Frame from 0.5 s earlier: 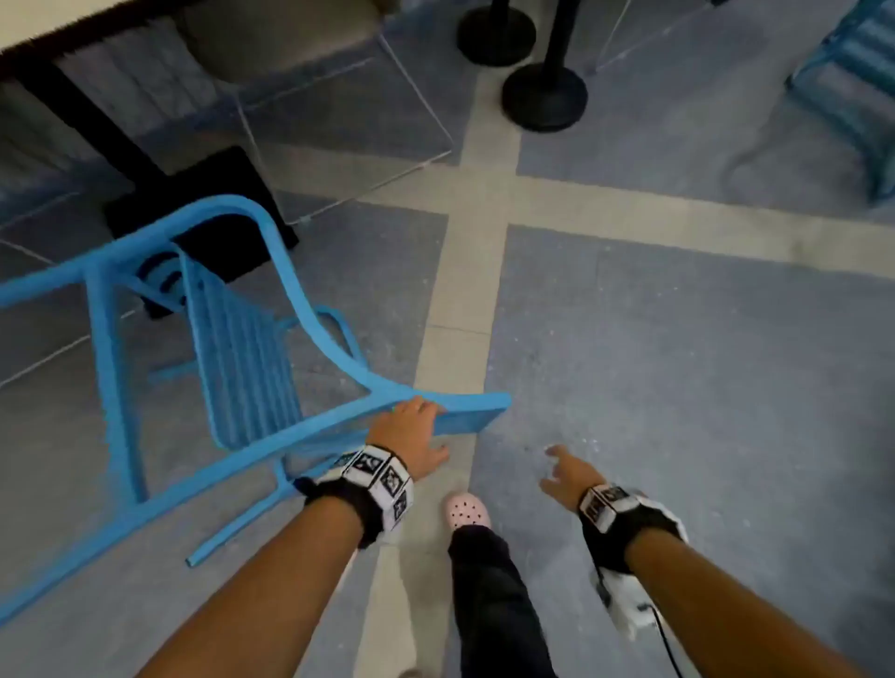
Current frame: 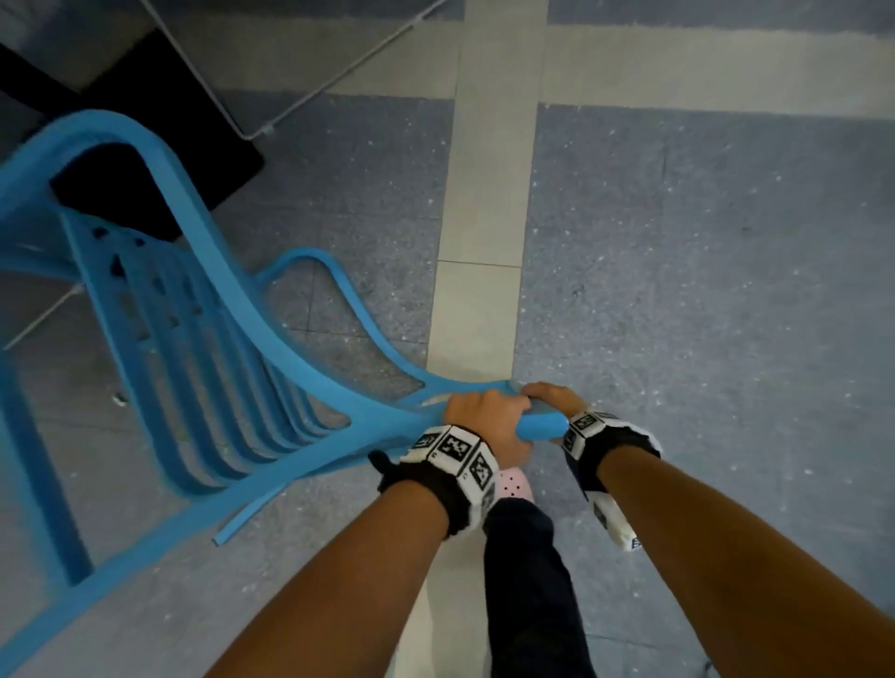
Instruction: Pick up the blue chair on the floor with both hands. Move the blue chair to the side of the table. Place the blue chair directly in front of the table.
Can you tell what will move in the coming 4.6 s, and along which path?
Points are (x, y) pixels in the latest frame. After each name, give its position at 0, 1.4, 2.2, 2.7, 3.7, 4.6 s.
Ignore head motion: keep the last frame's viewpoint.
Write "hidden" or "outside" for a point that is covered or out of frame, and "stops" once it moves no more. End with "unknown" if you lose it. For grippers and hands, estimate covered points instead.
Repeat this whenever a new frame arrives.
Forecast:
blue slatted armchair: (210, 356) hidden hidden hidden hidden outside

